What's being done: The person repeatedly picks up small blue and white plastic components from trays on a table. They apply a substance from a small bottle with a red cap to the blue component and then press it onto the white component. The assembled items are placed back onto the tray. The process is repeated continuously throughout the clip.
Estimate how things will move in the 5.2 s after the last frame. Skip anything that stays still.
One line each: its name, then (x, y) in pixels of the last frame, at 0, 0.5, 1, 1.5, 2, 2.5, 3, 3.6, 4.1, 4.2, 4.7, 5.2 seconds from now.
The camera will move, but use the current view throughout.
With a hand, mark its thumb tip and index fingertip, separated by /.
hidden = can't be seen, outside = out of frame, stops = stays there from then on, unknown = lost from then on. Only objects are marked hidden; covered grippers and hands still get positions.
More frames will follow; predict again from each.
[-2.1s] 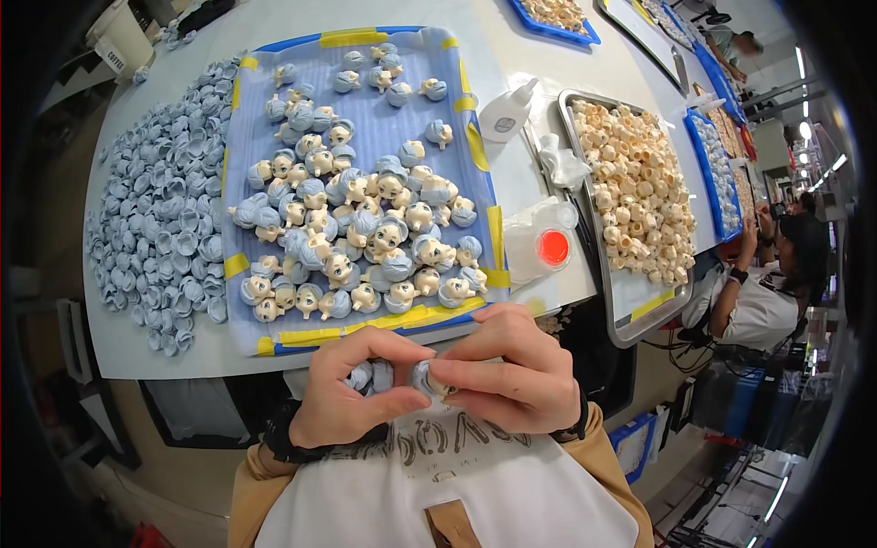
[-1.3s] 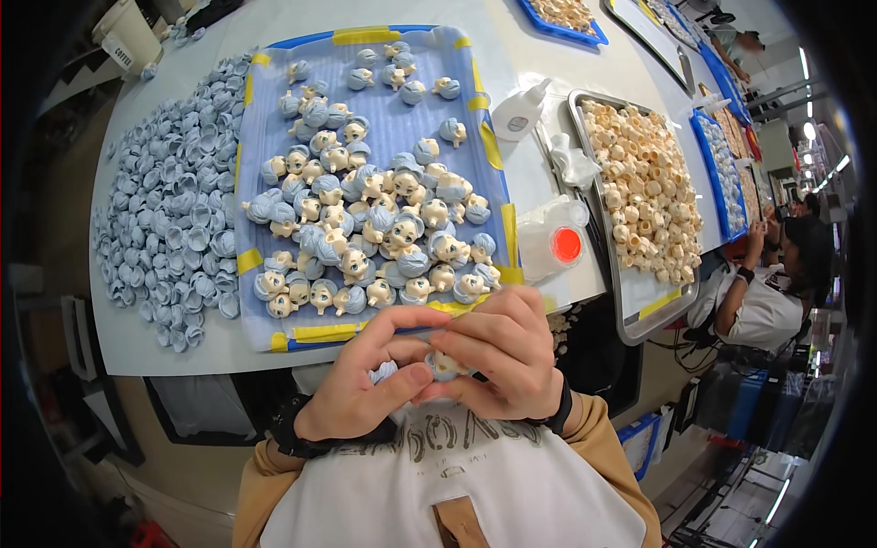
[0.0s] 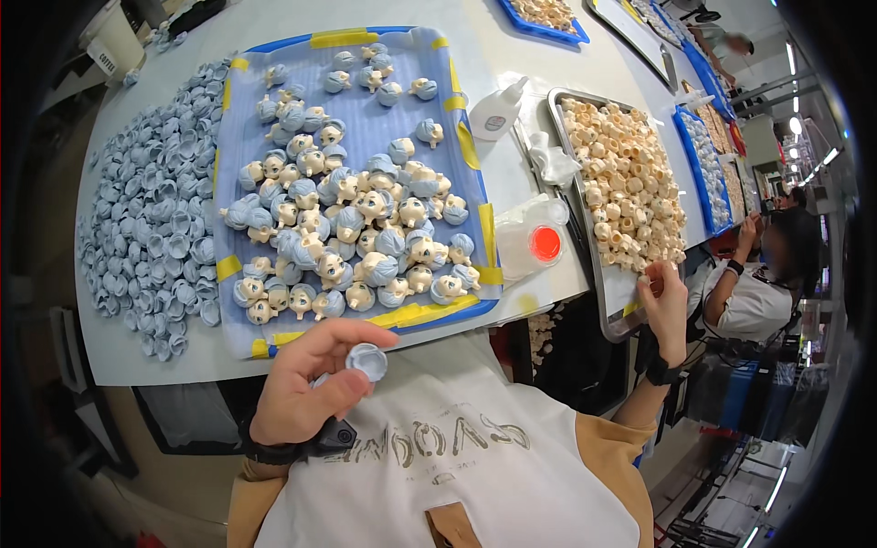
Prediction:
cream doll head: (647, 274) (460, 389) (445, 397) (567, 255) (564, 256) (439, 377) (417, 364) (313, 294) stops
light blue doll hair shell: (366, 363) (426, 397) (430, 411) (399, 371) (395, 361) (412, 370) (405, 365) (310, 303) stops
cream doll head: hidden hidden hidden hidden hidden hidden hidden hidden (620, 270) (633, 270) (397, 391) (562, 249)
light blue doll hair shell: hidden (376, 404) (380, 410) (352, 382) (347, 373) (357, 378) hidden hidden hidden (365, 369) (372, 374) (388, 347)
left hand: (362, 379)/(383, 337) (432, 424)/(439, 377) (431, 435)/(444, 394) (409, 398)/(407, 347) (391, 378)/(399, 335) (420, 403)/(404, 352) (397, 367)/(394, 340) (228, 329)/(268, 367) (361, 369)/(392, 362) (374, 382)/(403, 364) (386, 381)/(410, 367) (370, 347)/(393, 315)
right hand: (645, 284)/(650, 268) (463, 405)/(474, 380) (451, 423)/(443, 386) (569, 261)/(581, 240) (562, 268)/(576, 246) (442, 395)/(449, 365) (405, 381)/(410, 339) (582, 280)/(588, 250) (626, 280)/(634, 263) (638, 283)/(647, 267) (420, 393)/(403, 364) (563, 261)/(569, 230)

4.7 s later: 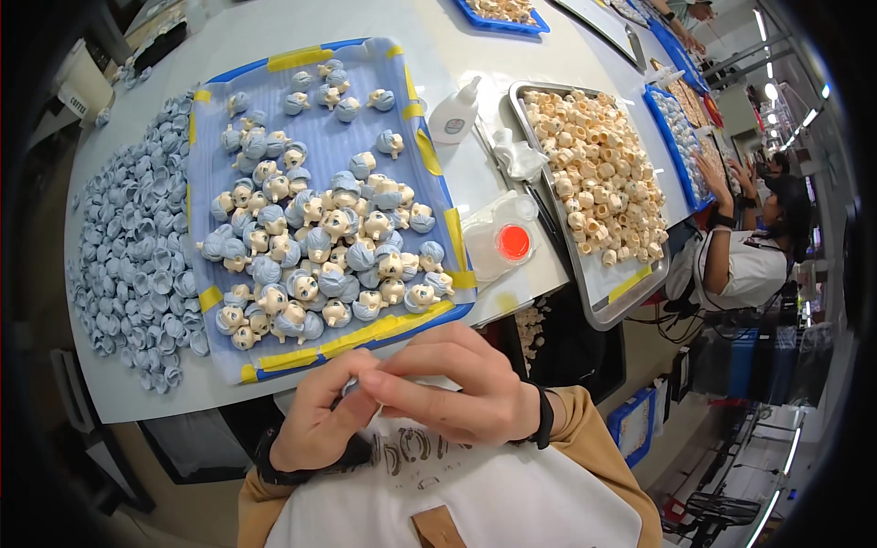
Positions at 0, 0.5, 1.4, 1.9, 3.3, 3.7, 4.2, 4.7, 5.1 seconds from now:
cream doll head: (377, 404) (529, 246) (526, 248) (518, 315) (401, 363) (397, 356) (415, 329) hidden hidden
light blue doll hair shell: (352, 389) (364, 362) (361, 368) (385, 360) (394, 371) (387, 358) (407, 340) hidden hidden
light blue doll hair shell: hidden hidden hidden hidden hidden hidden hidden (320, 379) (392, 408)
left hand: (365, 395)/(390, 379) (345, 365)/(368, 330) (339, 375)/(362, 327) (370, 375)/(384, 328) (381, 367)/(377, 314) (387, 367)/(388, 360) (344, 377)/(350, 358) (283, 396)/(321, 349) (376, 415)/(415, 395)
right hand: (401, 403)/(376, 378) (532, 257)/(533, 226) (531, 259)/(531, 235) (510, 330)/(529, 300) (396, 386)/(386, 338) (393, 373)/(387, 326) (393, 354)/(401, 311) (620, 255)/(627, 241) (605, 276)/(605, 264)

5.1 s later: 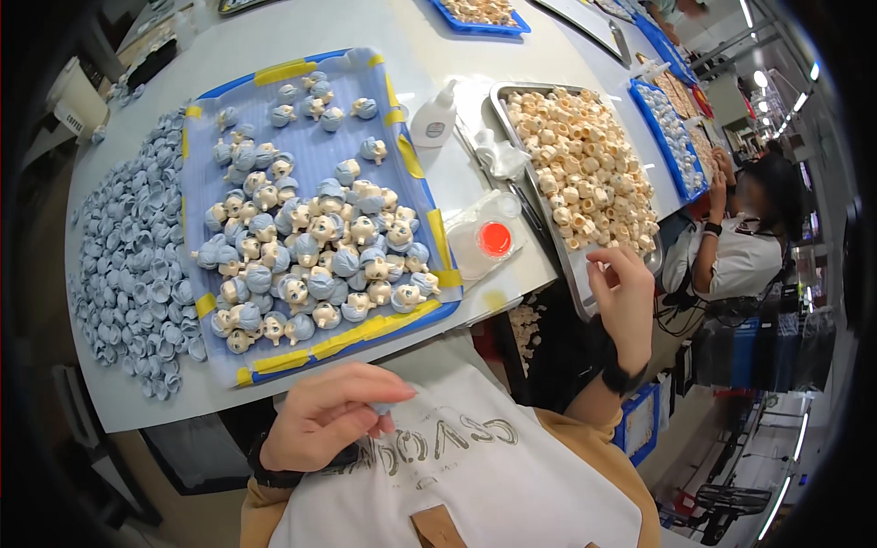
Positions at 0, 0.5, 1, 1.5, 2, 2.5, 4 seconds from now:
cream doll head: (598, 258) (398, 379) (403, 387) (521, 286) (508, 242) (518, 250) (385, 354)
light blue doll hair shell: (382, 406) (380, 394) (378, 383) (390, 364) (401, 380) (386, 358) (386, 367)
left hand: (367, 413)/(404, 392) (383, 392)/(409, 378) (391, 401)/(398, 373) (384, 381)/(405, 347) (392, 387)/(414, 358) (374, 374)/(389, 331) (373, 364)/(364, 299)
right hand: (594, 270)/(594, 257) (410, 398)/(402, 381) (418, 403)/(404, 364) (514, 303)/(519, 268) (516, 254)/(507, 227) (521, 267)/(529, 241) (389, 386)/(375, 336)

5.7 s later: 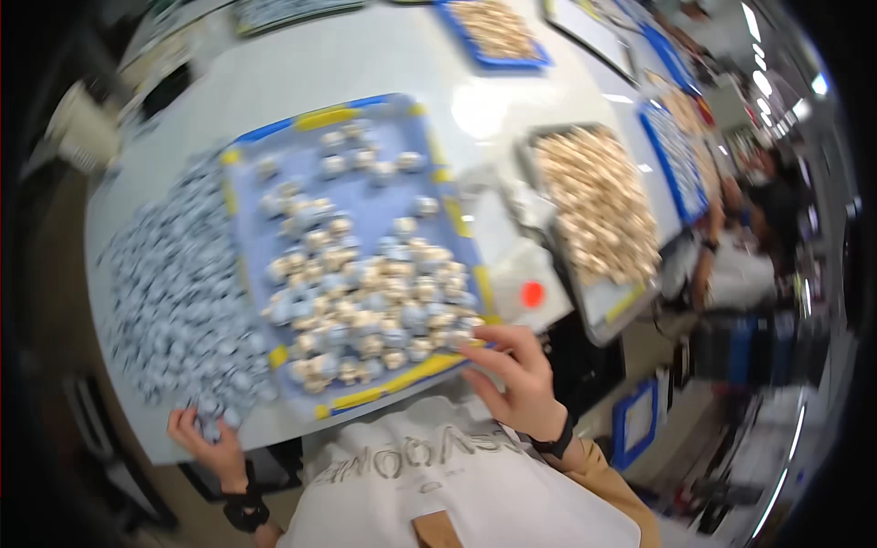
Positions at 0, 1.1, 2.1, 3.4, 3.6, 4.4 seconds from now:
cream doll head: hidden (619, 287) (611, 332) (447, 388) (445, 391) (542, 301)
light blue doll hair shell: hidden hidden (212, 409) (425, 398) (422, 402) (408, 388)
bunch of light blue hair shells: (208, 422) (189, 432) (208, 433) (401, 396) (399, 397) (387, 394)
left hand: (220, 417)/(196, 407) (173, 420)/(166, 400) (217, 418)/(211, 418) (427, 414)/(419, 386) (426, 417)/(419, 390) (411, 404)/(409, 368)
right hand: (478, 373)/(476, 350) (618, 292)/(628, 284) (603, 340)/(614, 325) (449, 399)/(445, 374) (451, 403)/(447, 382) (547, 309)/(551, 292)

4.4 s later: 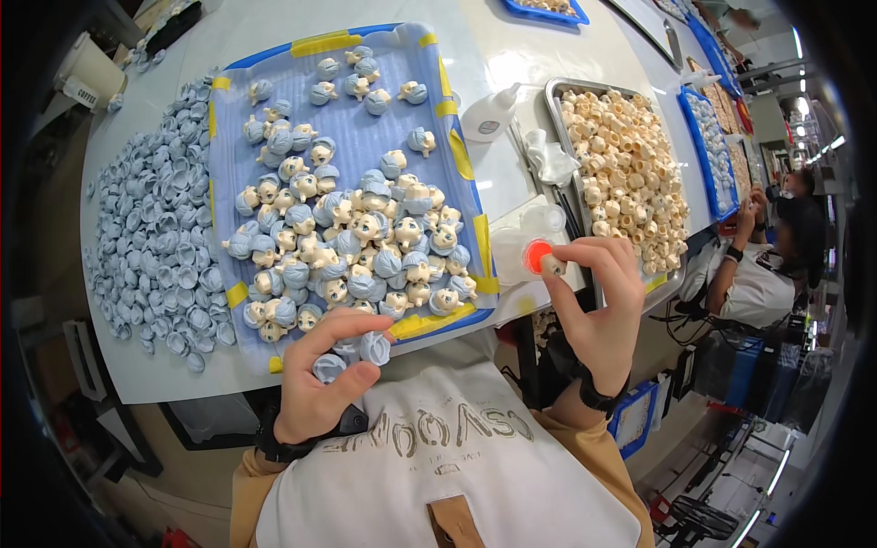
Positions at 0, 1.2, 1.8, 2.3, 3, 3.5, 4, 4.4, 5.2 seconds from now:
cream doll head: (552, 266) (392, 345) hidden hidden hidden hidden hidden hidden hidden
cream doll head: hidden hidden hidden (648, 273) (564, 275) (550, 267) (452, 375) (423, 376) (379, 297)
light blue doll hair shell: hidden hidden (314, 358) (384, 386) (392, 366) (395, 350) (414, 354) (407, 370) (367, 285)
light blue doll hair shell: (329, 367) (292, 362) (285, 367) (345, 391) (349, 374) (348, 367) (360, 355) (354, 371) (293, 368)
bunch of light blue hair shells: (348, 351) (310, 349) (338, 367) (362, 380) (367, 364) hidden hidden hidden hidden
left hand: (375, 368)/(381, 323) (295, 341)/(320, 318) (311, 380)/(330, 341) (396, 402)/(410, 372) (402, 385)/(408, 348) (388, 367)/(405, 325) (399, 363)/(404, 330) (403, 390)/(390, 357) (312, 373)/(326, 370)
right hand: (557, 276)/(564, 255) (380, 357)/(405, 317) (617, 278)/(634, 252) (643, 281)/(651, 269) (558, 295)/(576, 269) (545, 280)/(565, 261) (453, 391)/(466, 360) (420, 407)/(426, 367) (370, 320)/(398, 287)

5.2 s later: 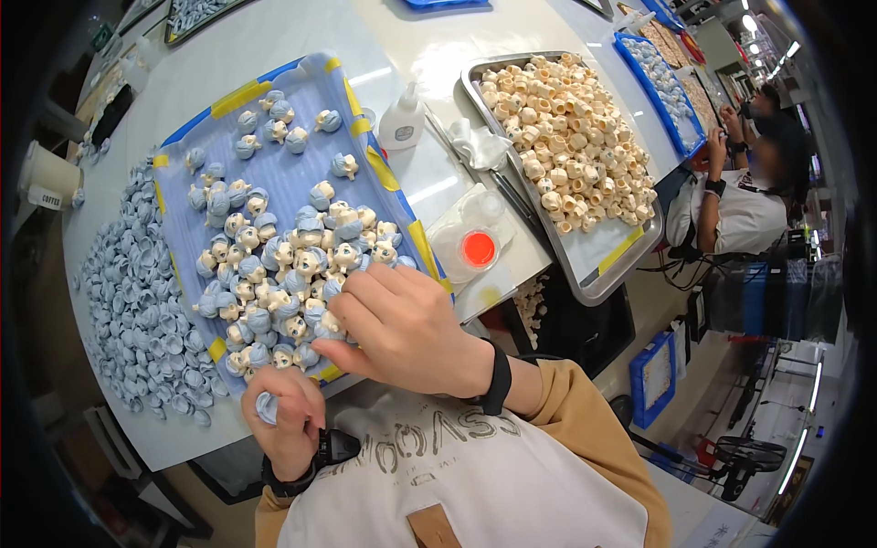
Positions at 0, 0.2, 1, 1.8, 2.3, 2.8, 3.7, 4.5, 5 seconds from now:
cream doll head: (330, 326) (349, 331) hidden hidden hidden hidden hidden hidden hidden
light blue doll hair shell: (317, 318) (338, 343) hidden hidden hidden hidden hidden hidden hidden
cream doll head: hidden hidden hidden (592, 224) hidden hidden (491, 253) (499, 264) (384, 399)
light blue doll hair shell: (267, 407) (291, 405) (326, 394) (335, 382) (389, 418) (376, 413) (351, 402) (355, 392) (370, 392)
bunch of light blue hair shells: hidden hidden (309, 413) hidden hidden hidden (321, 407) (322, 397) (335, 399)
left hand: (280, 409)/(301, 403) (277, 418)/(321, 400) (339, 408)/(334, 361) (322, 387)/(340, 352) (377, 422)/(407, 408) (366, 416)/(395, 412) (341, 423)/(363, 379) (362, 419)/(352, 368) (368, 415)/(376, 372)
right hand: (329, 349)/(345, 313) (339, 354)/(357, 320) (332, 317)/(320, 266) (591, 228)/(598, 213) (465, 478)/(441, 456) (401, 433)/(369, 409) (487, 266)/(503, 242) (490, 279)/(515, 257) (395, 415)/(391, 385)

